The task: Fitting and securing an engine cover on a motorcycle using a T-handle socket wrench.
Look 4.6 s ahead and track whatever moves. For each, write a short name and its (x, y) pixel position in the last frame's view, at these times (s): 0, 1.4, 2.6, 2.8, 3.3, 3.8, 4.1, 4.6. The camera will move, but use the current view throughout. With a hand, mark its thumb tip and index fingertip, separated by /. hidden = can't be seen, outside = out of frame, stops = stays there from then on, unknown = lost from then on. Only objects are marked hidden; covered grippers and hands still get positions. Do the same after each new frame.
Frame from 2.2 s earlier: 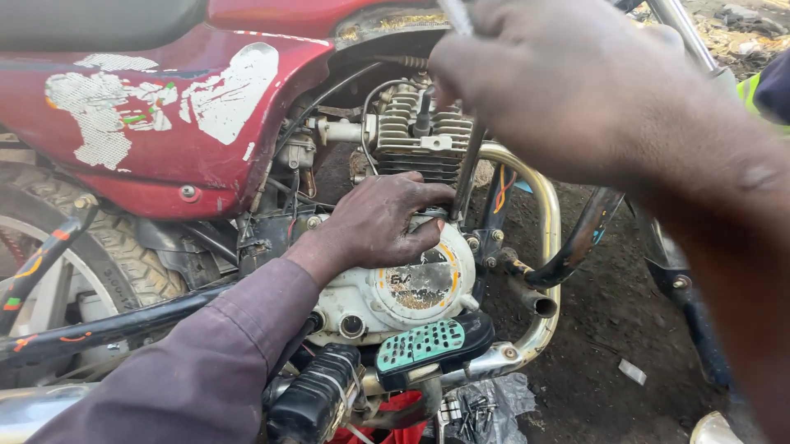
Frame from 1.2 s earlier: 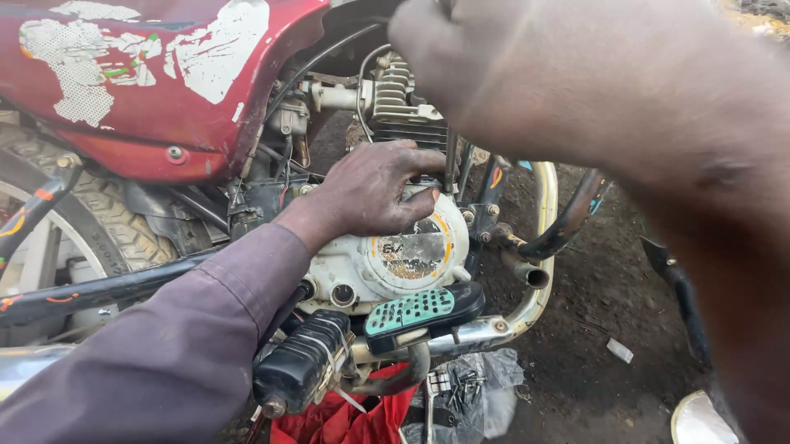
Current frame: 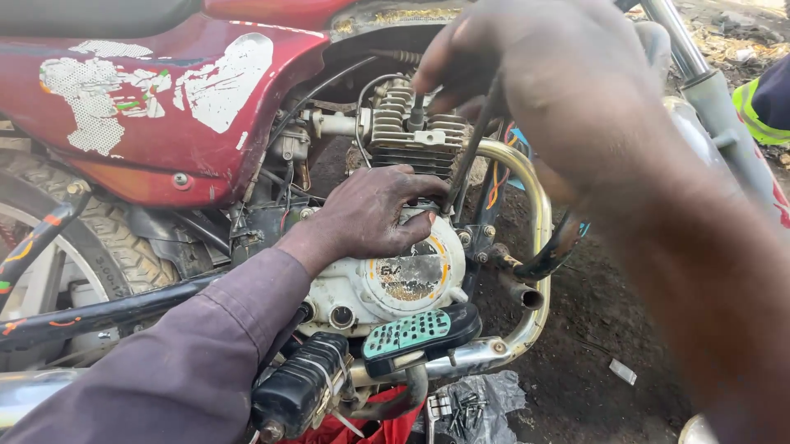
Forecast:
T-handle socket wrench: (481, 123) (474, 176) (464, 166) (475, 129) (407, 121) (446, 141) (448, 107) (447, 168)
left hand: (427, 221)/(448, 193) (441, 211)/(456, 198) (428, 210)/(441, 188) stops
right hand: (447, 63)/(423, 80) (599, 30)/(520, 122) (379, 49)/(407, 158) outside/(459, 50) (443, 49)/(475, 118) outside/(420, 78) (546, 6)/(470, 32) (503, 124)/(459, 170)

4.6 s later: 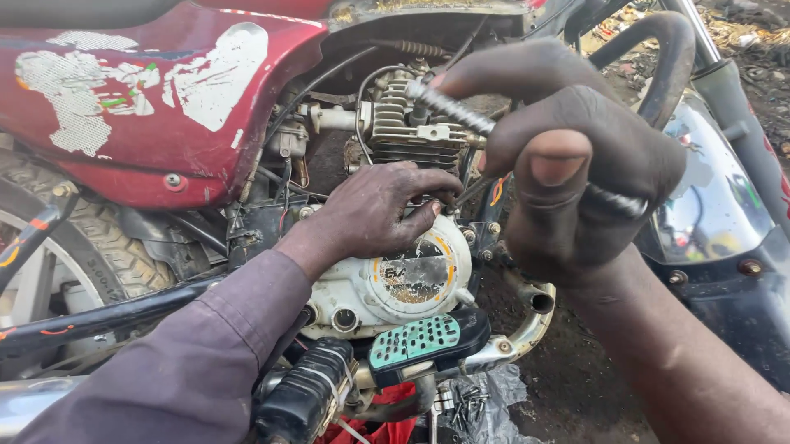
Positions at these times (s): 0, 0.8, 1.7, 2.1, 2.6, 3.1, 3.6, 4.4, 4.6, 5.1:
T-handle socket wrench: (484, 179) (479, 283) (462, 181) (509, 198) (236, 290) (248, 270) (201, 262) (240, 252) (227, 244) (161, 294)
left hand: (435, 211)/(461, 189) (427, 212)/(448, 186) (424, 216)/(447, 193) (426, 220)/(464, 221) (259, 292)/(283, 316) (265, 281)/(295, 311) (222, 294)/(266, 317) (280, 278)/(279, 297) (267, 286)/(285, 259) (207, 281)/(254, 239)
right hand: (570, 137)/(489, 176) (471, 233)/(477, 224) (447, 95)/(458, 90) (667, 131)/(681, 185) (472, 430)/(461, 415) (460, 430)/(463, 401) (443, 420)/(442, 398) outside outside (131, 348)/(122, 318)

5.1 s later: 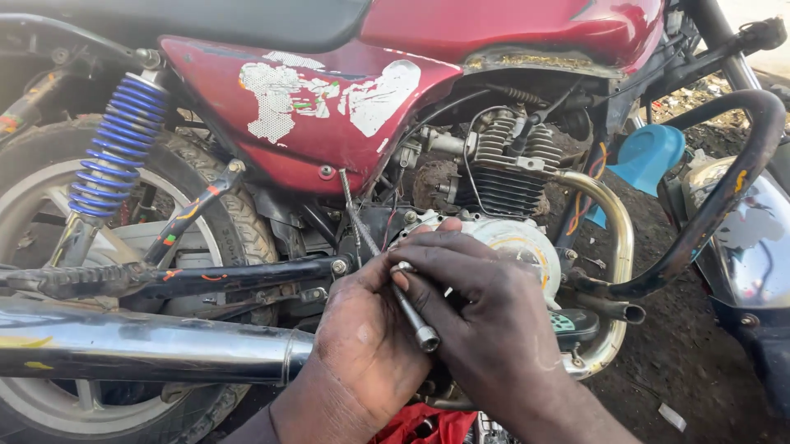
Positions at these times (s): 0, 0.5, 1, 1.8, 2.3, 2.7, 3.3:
T-handle socket wrench: (377, 253) (334, 248) (301, 205) (330, 214) (331, 215) (305, 216) (281, 208)
handful of small bolts: (404, 266) (379, 260) (347, 254) (379, 243) (383, 251) (355, 248) (338, 241)
small steel bolt: hidden (504, 159) (481, 210) hidden hidden hidden hidden
left hand: (415, 247)/(450, 222) (356, 235)/(370, 236) (327, 209)/(344, 221) (359, 211)/(380, 207) (376, 224)/(386, 204) (349, 229)/(359, 212) (323, 221)/(332, 209)
right hand: (403, 276)/(390, 256) (477, 177)/(488, 154) (481, 209)/(486, 206) (474, 205)/(474, 199) (390, 242)/(381, 237) (436, 213)/(428, 202) (443, 217)/(433, 212)

